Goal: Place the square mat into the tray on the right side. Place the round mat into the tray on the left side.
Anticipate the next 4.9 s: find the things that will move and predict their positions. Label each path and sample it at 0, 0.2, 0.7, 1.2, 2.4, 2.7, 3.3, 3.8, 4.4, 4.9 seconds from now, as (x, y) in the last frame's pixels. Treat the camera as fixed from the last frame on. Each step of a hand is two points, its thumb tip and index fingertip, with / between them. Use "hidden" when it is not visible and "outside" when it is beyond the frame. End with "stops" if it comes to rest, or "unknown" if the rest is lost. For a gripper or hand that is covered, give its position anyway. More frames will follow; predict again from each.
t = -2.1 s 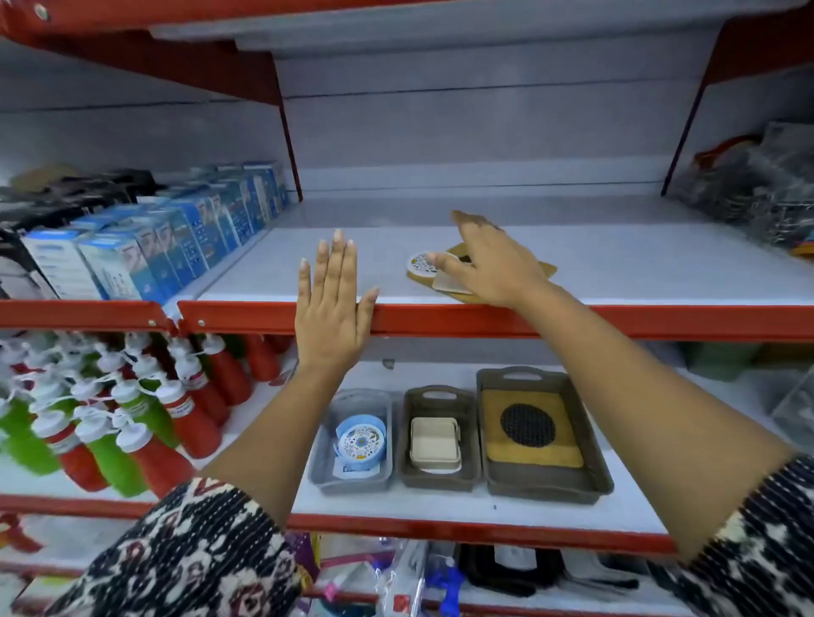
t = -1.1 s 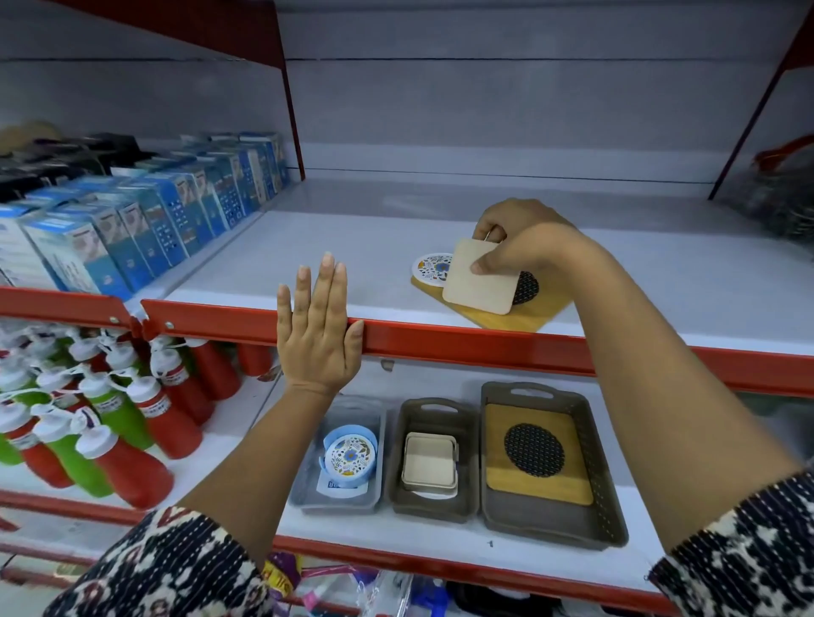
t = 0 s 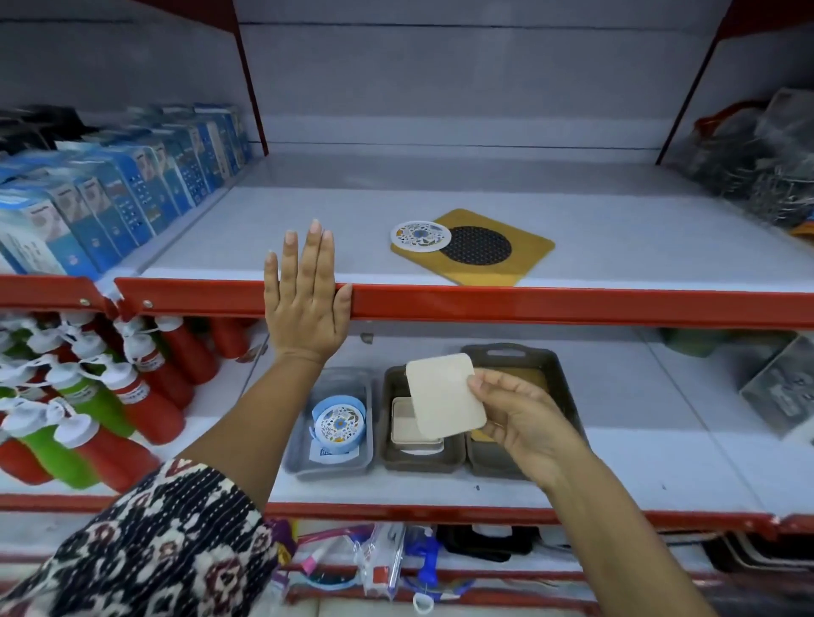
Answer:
beige square coaster: (445, 396) (441, 440) (442, 470) (423, 414) (418, 427) stops
round white floral coaster: (421, 235) (421, 235) (421, 235) (421, 235) (421, 235) (421, 235) (421, 234) (419, 233) (414, 217) (447, 330)
right hand: (469, 388)/(460, 380) (460, 435)/(460, 429) (459, 467)/(459, 460) (441, 411)/(440, 406) (420, 447)/(432, 402) (432, 405)/(452, 349) (423, 236)/(435, 213) (407, 242)/(441, 232) (426, 214)/(430, 190) (466, 330)/(470, 308)

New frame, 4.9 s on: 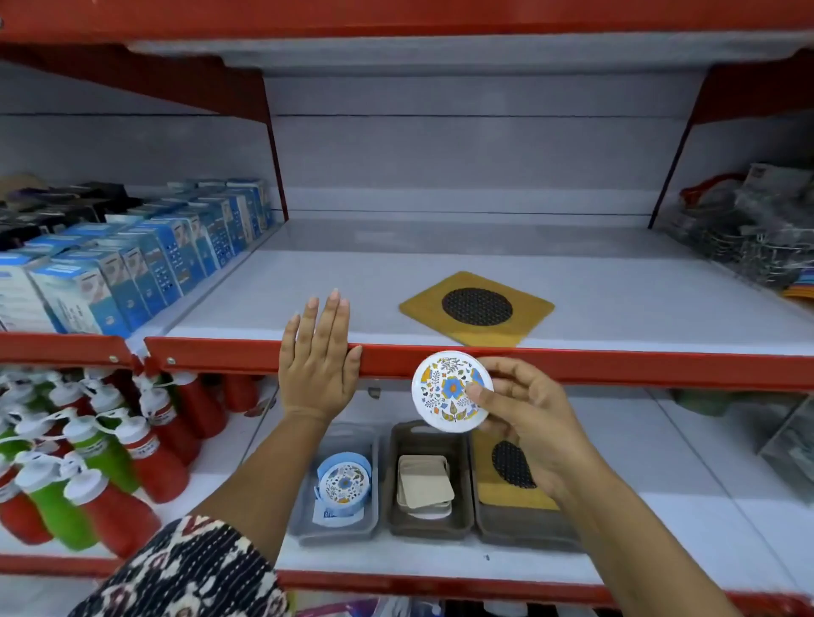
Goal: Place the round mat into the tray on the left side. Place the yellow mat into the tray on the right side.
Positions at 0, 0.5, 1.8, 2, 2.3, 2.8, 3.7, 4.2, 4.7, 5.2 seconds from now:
round white floral coaster: (452, 391) (432, 487) (343, 481) stops
yellow mat with black mesh circle: (477, 307) (477, 307) (477, 307) (477, 307) (477, 307) (477, 307) (479, 307) (480, 279) (458, 313) (437, 480)
left hand: (352, 342)/(338, 296) (352, 343)/(337, 299) (353, 343)/(338, 302) (353, 343)/(338, 303) (352, 343)/(338, 301) (355, 345)/(339, 302) (425, 288)/(404, 285) (408, 294)/(408, 293) (381, 369)/(386, 339) (358, 613)/(379, 531)
right hand: (469, 390)/(474, 369) (444, 492)/(448, 478) (357, 497)/(364, 484) (364, 497)/(367, 486) (399, 489)/(407, 464) (441, 420)/(470, 364) (490, 318)/(526, 324) (527, 299)/(529, 273) (523, 370)/(531, 332) (508, 552)/(509, 487)

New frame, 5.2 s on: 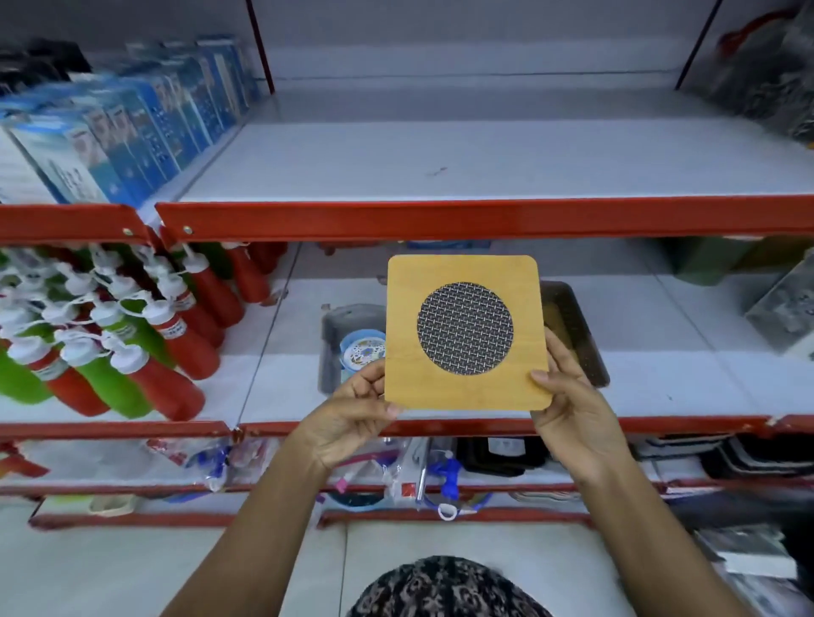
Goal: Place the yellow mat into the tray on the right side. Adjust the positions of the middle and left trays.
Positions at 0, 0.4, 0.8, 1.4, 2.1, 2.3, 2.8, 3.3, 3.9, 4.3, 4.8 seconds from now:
yellow mat with black mesh circle: (464, 329) (459, 382) (486, 365) (540, 329) (532, 337) (530, 339) (527, 331) stops
left hand: (407, 423)/(417, 368) (423, 447)/(426, 412) (457, 414)/(455, 388) (516, 354)/(515, 342) (525, 354)/(524, 363) (526, 352)/(522, 365) (526, 337)/(521, 356) (512, 338)/(511, 351) (412, 324)/(427, 334) (412, 319)/(428, 339) (415, 320)/(437, 346)
right hand: (532, 378)/(531, 331) (515, 411)/(508, 380) (543, 384)/(539, 358) (603, 332)/(593, 327) (578, 352)/(569, 351) (574, 351)/(565, 354) (570, 344)/(567, 356) (568, 343)/(559, 348) (470, 326)/(458, 329) (470, 326)/(456, 342) (465, 332)/(453, 337)

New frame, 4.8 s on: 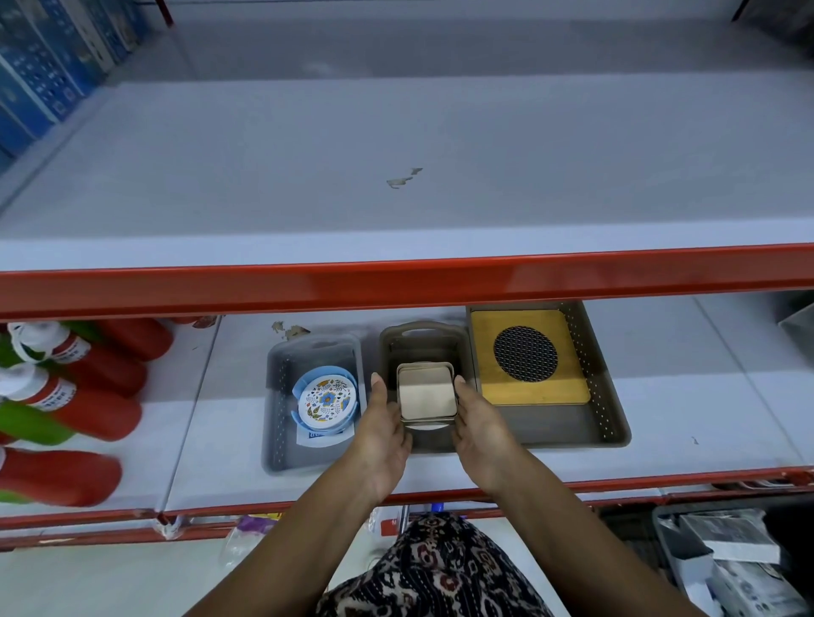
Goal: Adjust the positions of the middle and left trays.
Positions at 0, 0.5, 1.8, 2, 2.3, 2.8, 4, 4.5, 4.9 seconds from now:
small brown plastic tray: (426, 387) (426, 386) (427, 388) (427, 388) (427, 388) (427, 388) (427, 388) (423, 392) (421, 413)
small translucent grey tray: (315, 402) (315, 402) (315, 402) (315, 402) (317, 396) (313, 398) (308, 398) (310, 409) (313, 428)
left hand: (383, 375)/(415, 396) (378, 372)/(404, 388) (345, 362)/(384, 378) (280, 385)/(320, 388) (254, 397)/(295, 393) (253, 399)/(298, 393) (265, 384)/(308, 398) (357, 471)/(363, 419) (358, 522)/(373, 446)
right hand: (452, 382)/(436, 385) (462, 370)/(436, 386) (440, 363)/(420, 377) (388, 374)/(369, 392) (357, 381)/(347, 395) (341, 386)/(333, 399) (350, 371)/(333, 391) (390, 455)/(381, 447) (402, 495)/(378, 466)

